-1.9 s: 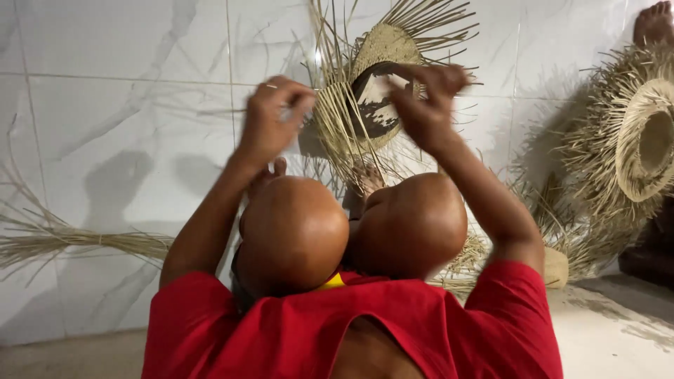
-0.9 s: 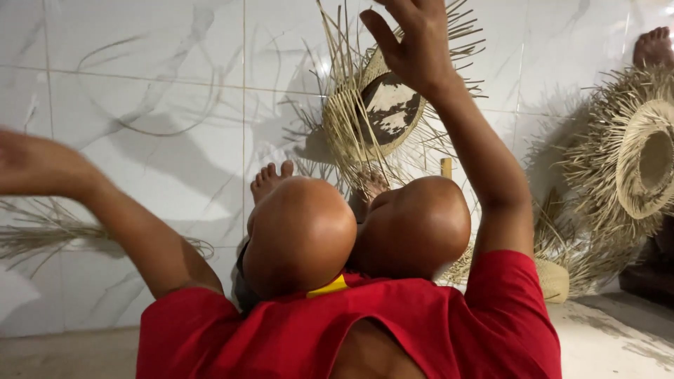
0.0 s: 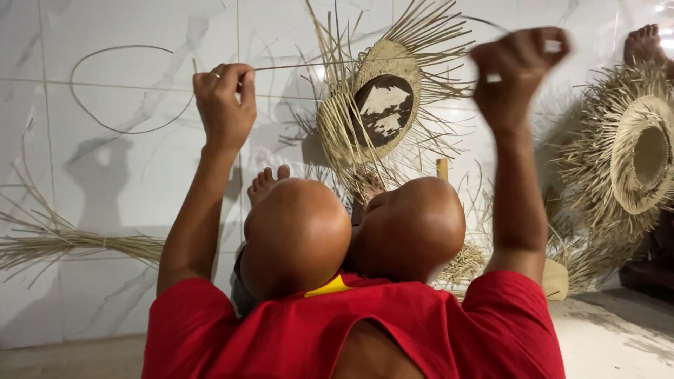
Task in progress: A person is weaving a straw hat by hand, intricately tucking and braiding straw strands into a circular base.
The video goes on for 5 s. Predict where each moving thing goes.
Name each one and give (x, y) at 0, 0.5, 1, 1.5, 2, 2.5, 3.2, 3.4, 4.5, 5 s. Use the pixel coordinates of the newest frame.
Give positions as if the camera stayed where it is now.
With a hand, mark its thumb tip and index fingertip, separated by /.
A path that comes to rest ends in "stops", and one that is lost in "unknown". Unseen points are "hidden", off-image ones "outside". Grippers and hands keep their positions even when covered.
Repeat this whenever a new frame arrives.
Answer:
partly woven straw hat on a dark round form: (377, 103) (377, 103) (377, 103) (377, 103) (377, 103) (377, 103) (366, 98) (367, 98) (368, 98) (353, 104)
long thin straw strand: (363, 60) (374, 56) (386, 52) (466, 63) (437, 71) (432, 78) (433, 76) (436, 75) hidden hidden
left hand: (251, 73)/(253, 75) (289, 65)/(293, 65) (364, 73)/(371, 80) (304, 95)/(306, 99) (324, 96)/(319, 99) (287, 100)/(286, 98) (311, 107)/(312, 103) (313, 104)/(314, 100) (320, 101)/(322, 99) (319, 98)/(321, 98)
right hand: (480, 42)/(469, 59) (533, 59)/(537, 43) (415, 43)/(411, 43) (589, 40)/(576, 48) (335, 97)/(335, 107) (333, 97)/(334, 94) (332, 102)/(332, 101) (329, 103)/(330, 101) (324, 95)/(329, 98) (323, 105)/(322, 100)

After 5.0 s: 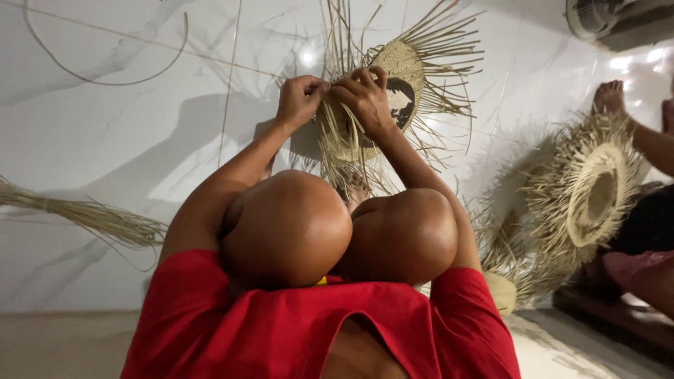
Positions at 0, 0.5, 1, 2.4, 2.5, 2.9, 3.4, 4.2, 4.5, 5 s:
left hand: (326, 88)/(327, 88) (327, 86)/(328, 85) (327, 86)/(329, 86) (331, 86)/(326, 90) (331, 87)/(326, 91) (332, 86)/(326, 94) (353, 96)/(334, 98) (357, 95)/(348, 89) (357, 94)/(353, 76) (350, 77)/(342, 89)
right hand: (329, 96)/(330, 91) (330, 80)/(333, 87) (336, 72)/(336, 77) (349, 160)/(345, 162) (343, 166)/(344, 165) (367, 179)/(370, 184) (390, 127)/(408, 103) (366, 82)/(363, 85) (366, 85)/(365, 91) (330, 94)/(322, 94)

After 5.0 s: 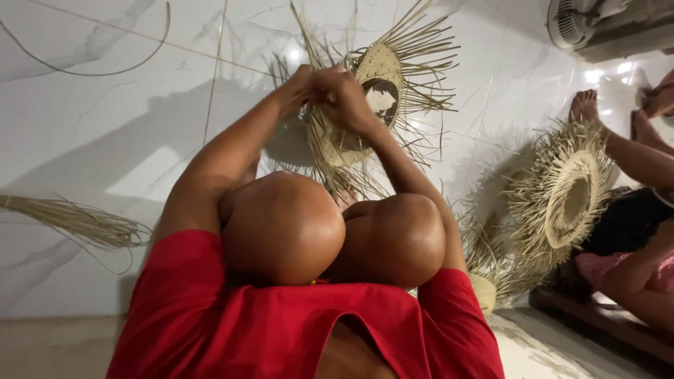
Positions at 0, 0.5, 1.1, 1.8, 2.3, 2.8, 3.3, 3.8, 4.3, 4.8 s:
left hand: (334, 80)/(327, 92) (318, 89)/(314, 88) (315, 88)/(317, 85) (318, 87)/(319, 87) (320, 87)/(320, 86) (319, 86)/(322, 85) (327, 87)/(326, 85) stops
right hand: (315, 96)/(306, 95) (327, 90)/(316, 80) (332, 90)/(326, 80) (322, 79)/(330, 83) (326, 80)/(327, 79) (327, 69)/(327, 68) (327, 82)/(327, 78) (324, 94)/(328, 84) (334, 85)/(335, 84) (325, 87)/(335, 83)

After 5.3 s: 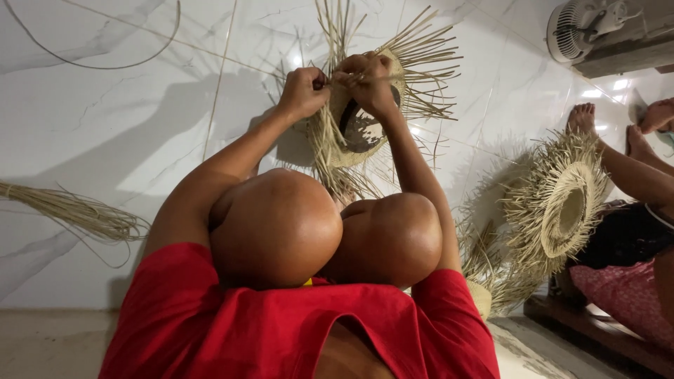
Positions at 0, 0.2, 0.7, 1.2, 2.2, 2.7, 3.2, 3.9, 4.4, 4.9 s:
left hand: (325, 91)/(324, 93) (331, 88)/(328, 91) (335, 89)/(330, 91) (338, 85)/(323, 96) (342, 88)/(339, 86) (343, 89)/(333, 93) (344, 89)/(339, 88) (348, 89)/(342, 88) (350, 90)/(340, 93) (348, 86)/(340, 94)
right hand: (334, 77)/(338, 77) (335, 79)/(338, 84) (338, 82)/(337, 78) (334, 95)/(337, 89) (346, 78)/(349, 76) (346, 86)/(348, 91) (345, 83)/(350, 87) (342, 90)/(353, 89) (348, 74)/(354, 76) (346, 82)/(350, 88)

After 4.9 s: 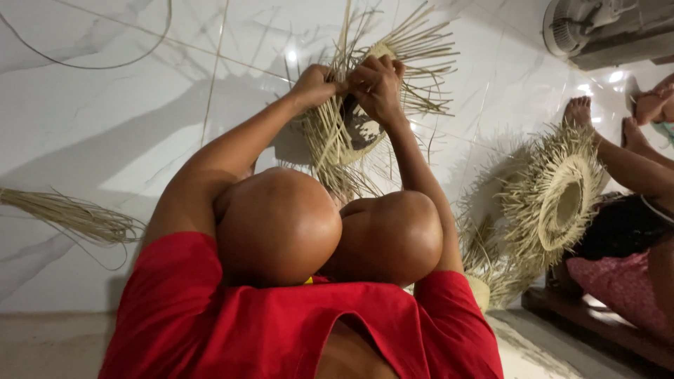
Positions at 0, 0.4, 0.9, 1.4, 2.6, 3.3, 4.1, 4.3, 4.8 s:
partly woven straw hat on a dark round form: (358, 105) (359, 107) (361, 104) (362, 111) (364, 117) (364, 117) (371, 112) (371, 110) (363, 112)
left hand: (347, 85)/(339, 93) (349, 91)/(344, 92) (349, 91)/(345, 91) (349, 91)/(338, 97) (343, 94)/(356, 67) (343, 91)/(338, 44) (308, 75)/(318, 69) (297, 84)/(296, 86) (307, 88)/(306, 85)
right hand: (345, 81)/(349, 88) (350, 93)/(354, 96) (360, 93)/(355, 97) (354, 72)/(356, 71) (335, 95)/(346, 97) (348, 89)/(353, 98) (270, 81)/(265, 77) (290, 88)/(272, 82) (329, 113)/(325, 81)

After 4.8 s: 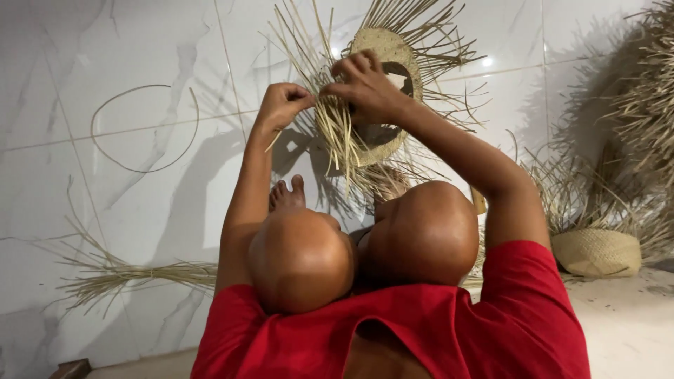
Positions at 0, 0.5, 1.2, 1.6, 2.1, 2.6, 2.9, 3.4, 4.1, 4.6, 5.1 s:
left hand: (313, 103)/(311, 101) (310, 101)/(310, 99) (314, 102)/(314, 100) (313, 102)/(313, 99) (312, 102)/(311, 98) (313, 102)/(308, 95) (311, 100)/(313, 98) (313, 101)/(313, 95) (318, 101)/(321, 91) (313, 98)/(315, 95) (318, 97)/(317, 98)
right hand: (344, 115)/(323, 89) (333, 78)/(343, 75) (339, 65)/(346, 64) (324, 86)/(335, 78) (312, 96)/(323, 84) (317, 92)/(321, 88) (317, 88)/(325, 87) (313, 81)/(318, 76) (316, 69)/(319, 73) (314, 89)/(324, 84) (317, 82)/(330, 80)

